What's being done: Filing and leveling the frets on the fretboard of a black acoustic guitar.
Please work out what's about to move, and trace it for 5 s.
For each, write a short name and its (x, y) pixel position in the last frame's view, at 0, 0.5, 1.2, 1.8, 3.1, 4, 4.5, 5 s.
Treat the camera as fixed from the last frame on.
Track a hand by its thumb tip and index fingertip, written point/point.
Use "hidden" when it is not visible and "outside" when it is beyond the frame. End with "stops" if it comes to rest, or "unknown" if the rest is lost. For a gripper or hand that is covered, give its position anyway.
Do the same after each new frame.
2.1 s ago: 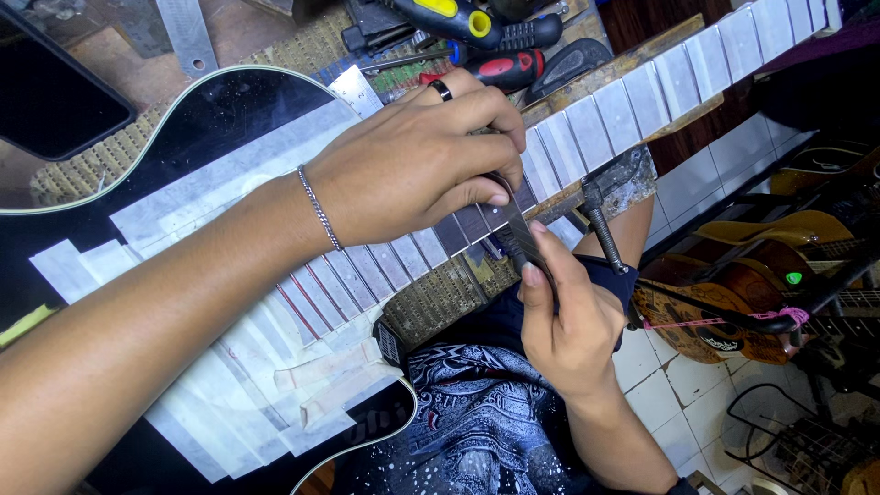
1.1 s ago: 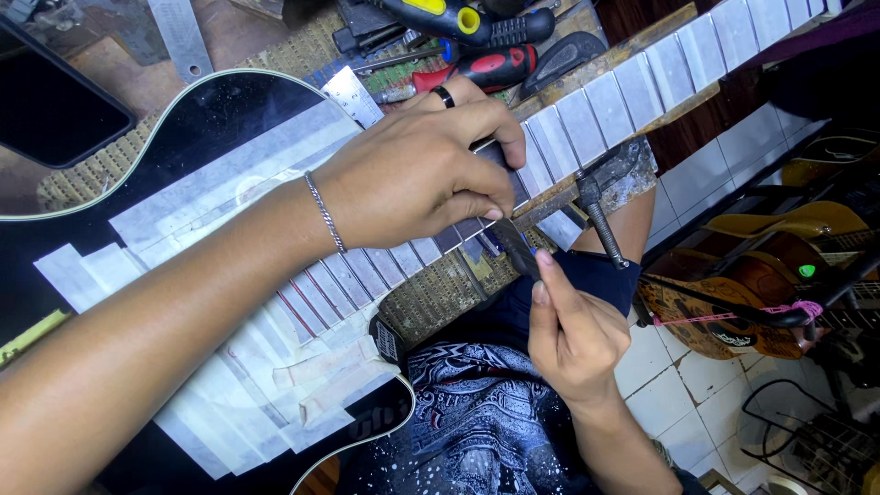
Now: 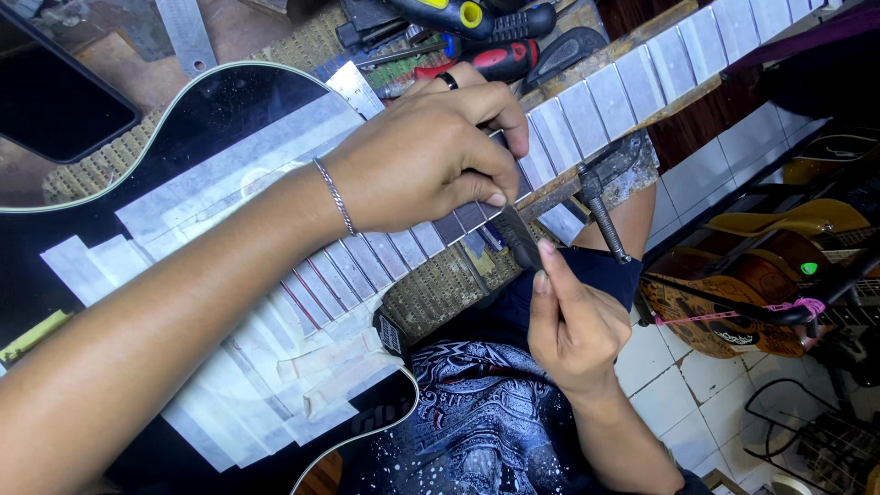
left hand: (504, 206)/(502, 211) (508, 187)/(512, 196) (512, 180)/(508, 185) (501, 196)/(508, 204) (501, 214)/(496, 218) (514, 187)/(504, 196) (502, 211)/(502, 214) (504, 191)/(504, 198)

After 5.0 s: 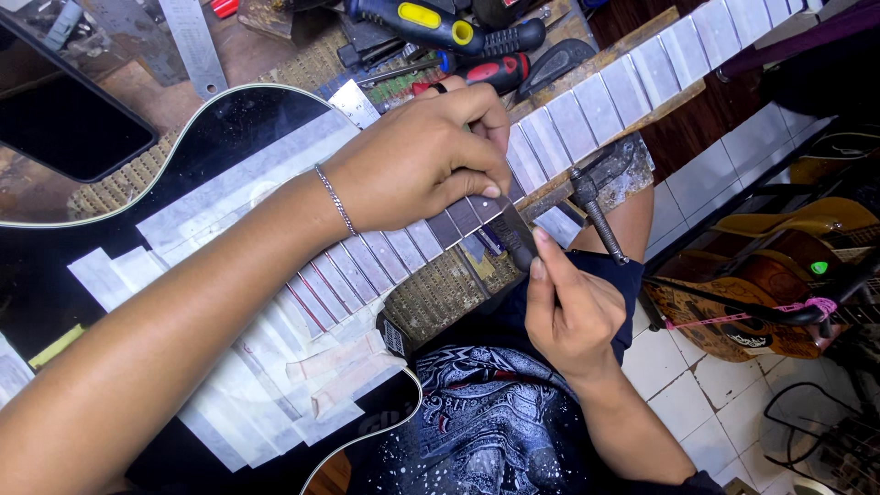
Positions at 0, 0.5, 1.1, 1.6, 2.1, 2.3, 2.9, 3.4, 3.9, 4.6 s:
flat metal fret file: (516, 237) (521, 203) (509, 221) (510, 227) (505, 240) (508, 237) (492, 237) (475, 243) (478, 230) (441, 225)
left hand: (502, 193)/(501, 200) (490, 151)/(498, 154) (489, 173)/(496, 174) (495, 182)/(500, 183) (493, 202)/(495, 203) (493, 206)/(494, 210) (471, 196)/(475, 194) (451, 209)/(458, 209) (456, 202)/(467, 203) (412, 191)/(419, 189)
right hand: (539, 264)/(541, 238) (546, 248)/(554, 219) (529, 251)/(530, 223) (531, 258)/(536, 231) (527, 272)/(532, 244) (527, 269)/(529, 243) (513, 271)/(519, 241) (494, 279)/(498, 249) (498, 269)/(502, 240) (466, 272)/(466, 235)

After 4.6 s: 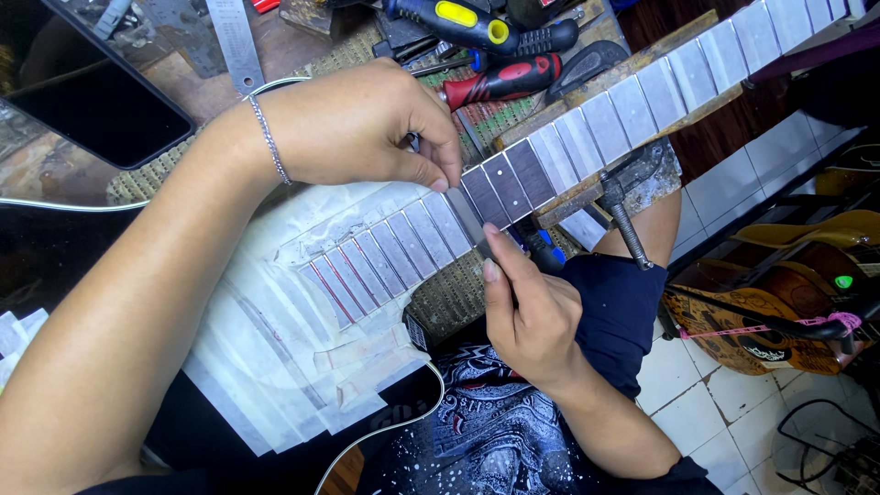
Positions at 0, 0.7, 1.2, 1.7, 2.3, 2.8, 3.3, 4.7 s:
flat metal fret file: (470, 223) (463, 220) (467, 215) (462, 215) (479, 212) (475, 233) (477, 238) (495, 238)
left hand: (444, 188)/(451, 186) (441, 184)/(446, 181) (443, 184)/(448, 180) (441, 187)/(445, 179) (458, 176)/(458, 177) (464, 199)/(470, 195) (463, 217)/(470, 211) (481, 214)/(478, 215)
right hand: (493, 270)/(495, 233) (486, 268)/(488, 233) (493, 262)/(494, 227) (489, 265)/(490, 232) (503, 258)/(503, 227) (498, 267)/(501, 237) (495, 276)/(503, 245) (508, 273)/(516, 249)

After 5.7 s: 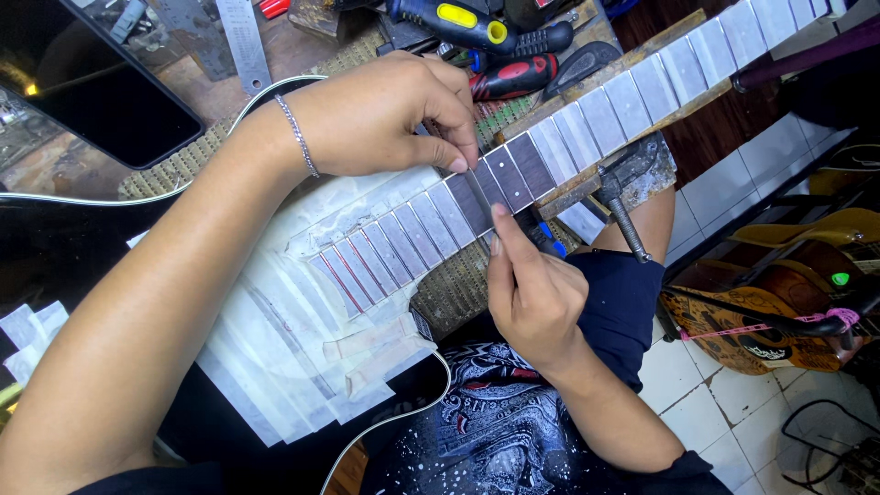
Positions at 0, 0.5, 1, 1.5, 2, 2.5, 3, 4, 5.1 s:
flat metal fret file: (484, 202) (472, 203) (473, 203) (466, 196) (468, 190) (466, 179) (463, 190) (467, 187) (472, 205)
left hand: (466, 170)/(468, 166) (455, 166)/(463, 163) (447, 179)/(456, 175) (450, 157)/(450, 157) (449, 147)/(454, 144) (446, 144)/(445, 145) (448, 157)/(445, 157) (453, 144)/(450, 143) (459, 176)/(454, 176)
right hand: (499, 240)/(502, 210) (494, 244)/(496, 213) (492, 247)/(489, 217) (488, 236)/(482, 203) (489, 230)/(490, 195) (485, 224)/(487, 191) (482, 224)/(482, 189) (485, 225)/(492, 186) (489, 246)/(492, 209)

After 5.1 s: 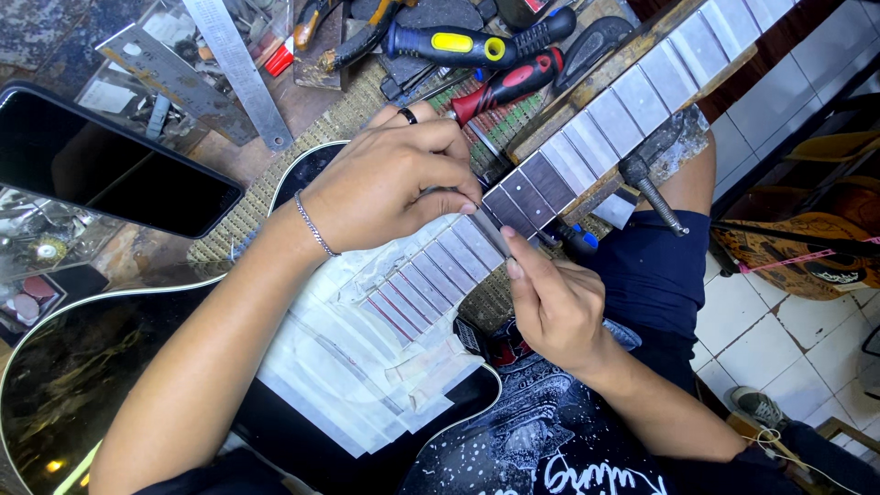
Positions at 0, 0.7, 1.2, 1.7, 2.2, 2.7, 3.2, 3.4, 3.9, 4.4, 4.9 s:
flat metal fret file: (494, 234) (506, 219) (507, 225) (506, 230) (503, 252) (508, 254) (525, 250) (514, 261) (514, 256) (511, 229) (501, 221)
left hand: (477, 212)/(473, 211) (494, 200)/(487, 195) (489, 209)/(485, 211) (492, 202)/(486, 207) (489, 228)/(483, 234) (497, 249)/(492, 248) (511, 237)/(503, 242) (510, 239)/(504, 241) (500, 240)/(498, 245) (492, 218)/(492, 215) (484, 195)/(480, 194)
right hand: (516, 266)/(514, 233) (527, 253)/(524, 225) (535, 258)/(525, 234) (535, 264)/(524, 237) (526, 278)/(518, 253) (529, 284)/(526, 264) (548, 281)/(540, 261) (538, 288)/(536, 264) (534, 286)/(531, 264) (539, 263)/(528, 238) (533, 256)/(519, 226)

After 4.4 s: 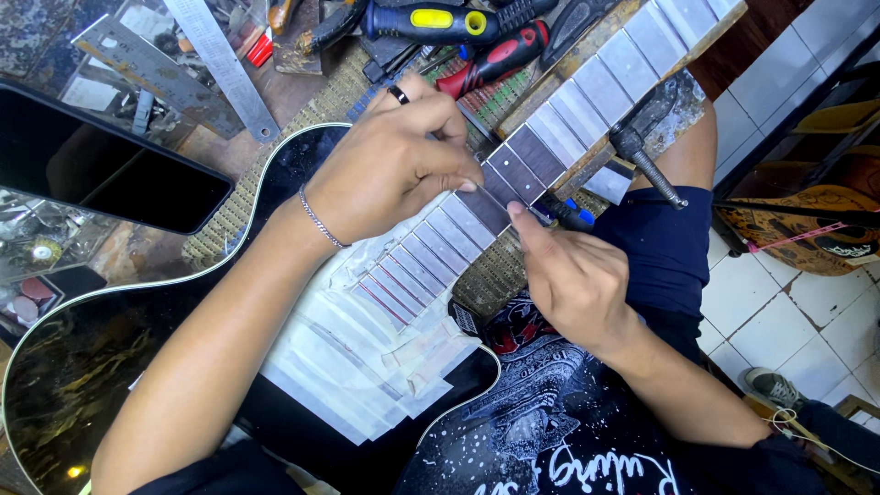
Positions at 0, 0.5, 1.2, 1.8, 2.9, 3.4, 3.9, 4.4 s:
flat metal fret file: (499, 205) (488, 197) (496, 193) (489, 193) (518, 215) (500, 205) (505, 212) (569, 251)
left hand: (478, 194)/(478, 191) (468, 169)/(465, 169) (469, 174)/(478, 171) (470, 179)/(477, 172) (468, 181)/(474, 174) (467, 180)/(471, 179) (469, 174)/(469, 178) (466, 168)/(467, 167)
right hand: (530, 239)/(516, 213) (523, 232)/(506, 201) (549, 224)/(517, 197) (537, 230)/(506, 200) (579, 269)/(554, 228) (540, 239)/(521, 198) (559, 249)/(526, 202) (610, 283)/(585, 248)

